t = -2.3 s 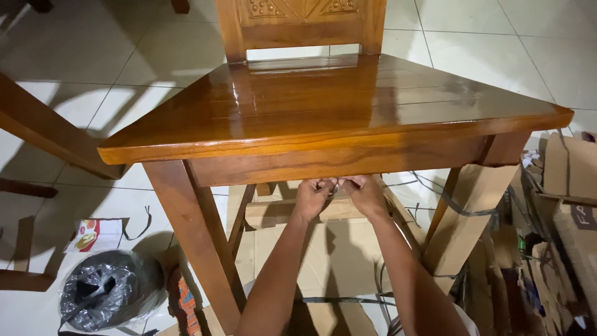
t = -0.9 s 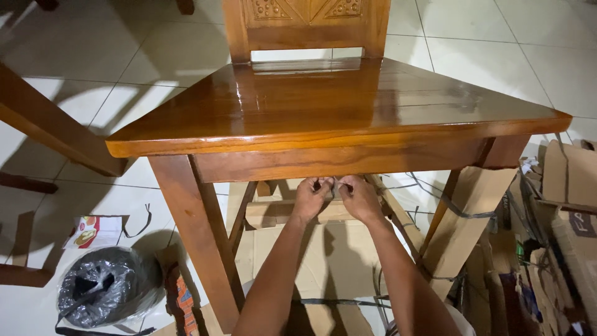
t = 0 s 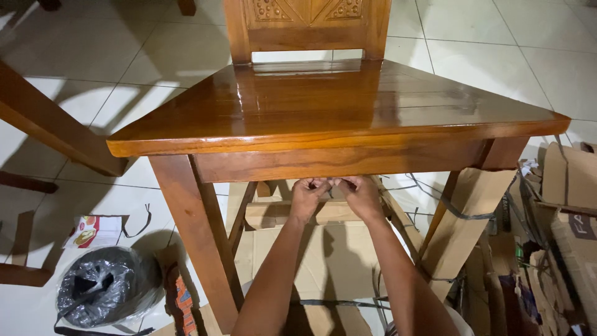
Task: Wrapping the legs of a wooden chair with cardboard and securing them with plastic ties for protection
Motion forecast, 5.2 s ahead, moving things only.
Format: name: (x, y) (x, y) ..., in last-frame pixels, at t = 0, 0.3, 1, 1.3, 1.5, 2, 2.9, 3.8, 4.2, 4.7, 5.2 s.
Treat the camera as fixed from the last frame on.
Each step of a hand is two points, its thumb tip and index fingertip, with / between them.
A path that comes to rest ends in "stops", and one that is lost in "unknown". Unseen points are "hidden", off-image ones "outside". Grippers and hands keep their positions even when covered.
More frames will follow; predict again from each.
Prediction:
black plastic tie: (331, 183) (333, 183) (332, 188) (322, 184) (318, 184) (319, 198) (338, 192) (338, 239) (334, 228) (336, 232) (340, 230)
black plastic tie: hidden hidden hidden hidden (366, 190) (342, 290) (345, 303) stops
left hand: (330, 183)/(328, 183) (333, 184)/(333, 181) (334, 185)/(333, 187) (316, 180)/(322, 183) (311, 177)/(320, 182) (303, 170)/(309, 176) (338, 185)/(338, 186) (329, 207)/(325, 207) (334, 208)/(328, 207) (346, 201)/(344, 194) (353, 192)/(351, 194)
right hand: (337, 181)/(334, 176) (337, 182)/(333, 177) (338, 185)/(337, 184) (364, 181)/(362, 175) (370, 173)/(366, 177) (350, 286)/(351, 282) (338, 196)/(339, 195) (348, 212)/(349, 219) (348, 195)/(347, 203) (344, 193)/(346, 202) (343, 200)/(342, 202)

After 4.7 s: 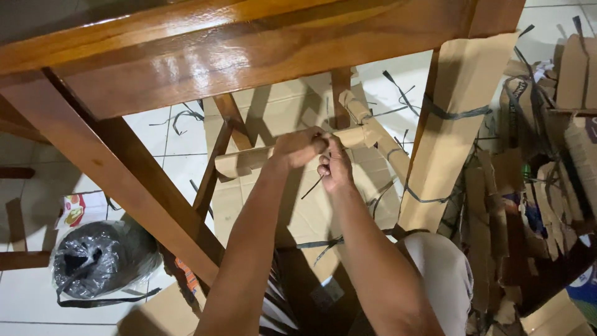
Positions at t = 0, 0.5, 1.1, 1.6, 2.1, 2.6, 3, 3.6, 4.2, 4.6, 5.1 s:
black plastic tie: (320, 177) (323, 175) (339, 150) (337, 149) (335, 147) (331, 153) (320, 156) (334, 147) (327, 142) (329, 143) (328, 148)
left hand: (325, 142)/(325, 135) (330, 130)/(330, 133) (332, 138)/(331, 137) (333, 141)/(334, 137) (330, 142)/(334, 137) (329, 144)/(335, 140) (328, 146)/(334, 142) (327, 149)/(330, 143) (322, 138)/(323, 137) (328, 146)/(326, 141) (324, 130)/(319, 142)
right hand: (324, 133)/(328, 143) (324, 141)/(325, 144) (338, 155)/(340, 153) (341, 159)/(340, 152) (337, 155)/(337, 151) (335, 162)/(335, 156) (321, 169)/(315, 168) (336, 152)/(339, 148) (335, 150)/(329, 152) (330, 145)/(331, 151) (332, 164)/(331, 167)

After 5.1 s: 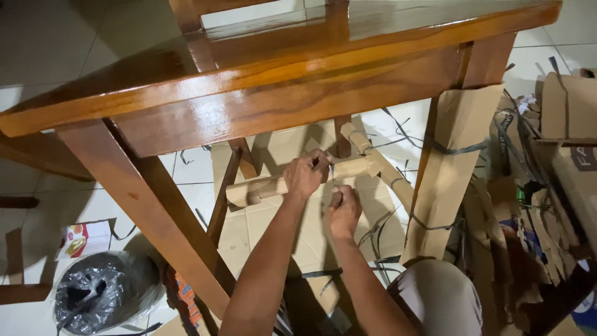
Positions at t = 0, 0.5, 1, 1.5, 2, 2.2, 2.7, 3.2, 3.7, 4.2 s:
left hand: (329, 156)/(325, 168) (325, 157)/(325, 163) (328, 158)/(328, 163) (326, 162)/(322, 171) (331, 159)/(329, 165) (329, 159)/(329, 160) (331, 168)/(328, 158) (329, 170)/(330, 147) (329, 173)/(330, 151) (330, 172)/(330, 158)
right hand: (336, 189)/(335, 191) (335, 189)/(332, 188) (340, 185)/(334, 186) (338, 194)/(332, 193) (344, 192)/(341, 175) (331, 184)/(333, 175) (332, 181)/(328, 178) (340, 172)/(337, 171) stops

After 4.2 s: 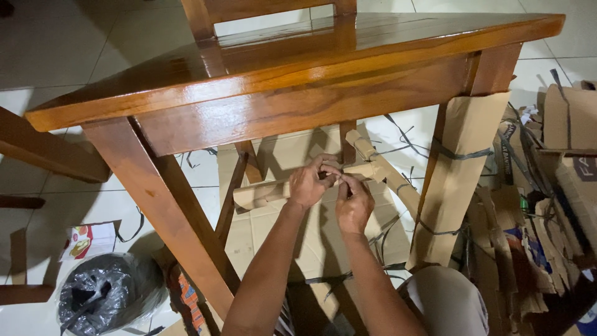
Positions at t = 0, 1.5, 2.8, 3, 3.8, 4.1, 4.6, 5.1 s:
black plastic tie: (340, 281) (340, 281) (340, 281) (340, 281) (353, 252) (357, 262) (326, 239) (290, 206)
left hand: (335, 176)/(336, 162) (331, 174)/(333, 170) (289, 193)/(287, 186) (288, 192)/(286, 188) (285, 191)/(288, 179) (282, 188)/(287, 178) (282, 187)/(283, 184) (281, 186)/(280, 180)
right hand: (344, 181)/(343, 176) (344, 189)/(344, 193) (348, 183)/(342, 166) (347, 184)/(343, 166) (335, 262)/(350, 257) (349, 267)/(350, 258) (327, 236)/(330, 234) (297, 198)/(300, 196)

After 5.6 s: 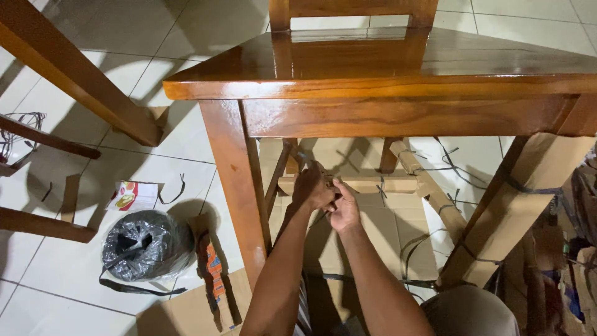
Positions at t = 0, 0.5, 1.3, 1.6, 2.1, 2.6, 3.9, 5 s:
black plastic tie: (328, 196) (331, 184) (327, 186) (324, 189) (326, 183) (324, 182) (328, 184) (326, 187)
left hand: (333, 187)/(320, 170) (331, 172)/(329, 174) (324, 172)/(323, 171) (319, 176)/(317, 170) (330, 173)/(326, 174) (329, 179)/(332, 177) (324, 173)/(329, 171) (323, 170)/(319, 172)
right hand: (335, 177)/(333, 184) (335, 179)/(334, 182) (330, 190)/(328, 193) (330, 205)/(328, 203) (330, 205)/(327, 192) (327, 196)/(326, 194) (331, 187)/(329, 182) (329, 194)/(327, 195)

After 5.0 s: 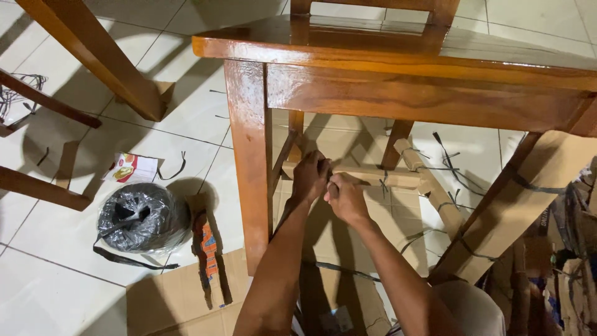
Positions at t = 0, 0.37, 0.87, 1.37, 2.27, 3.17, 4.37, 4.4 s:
right hand: (331, 184)/(328, 185) (332, 191)/(331, 190) (332, 198)/(328, 194) (334, 200)/(329, 197) (340, 191)/(331, 190) (332, 184)/(334, 178) (336, 174)/(334, 172) (336, 174)/(333, 172)

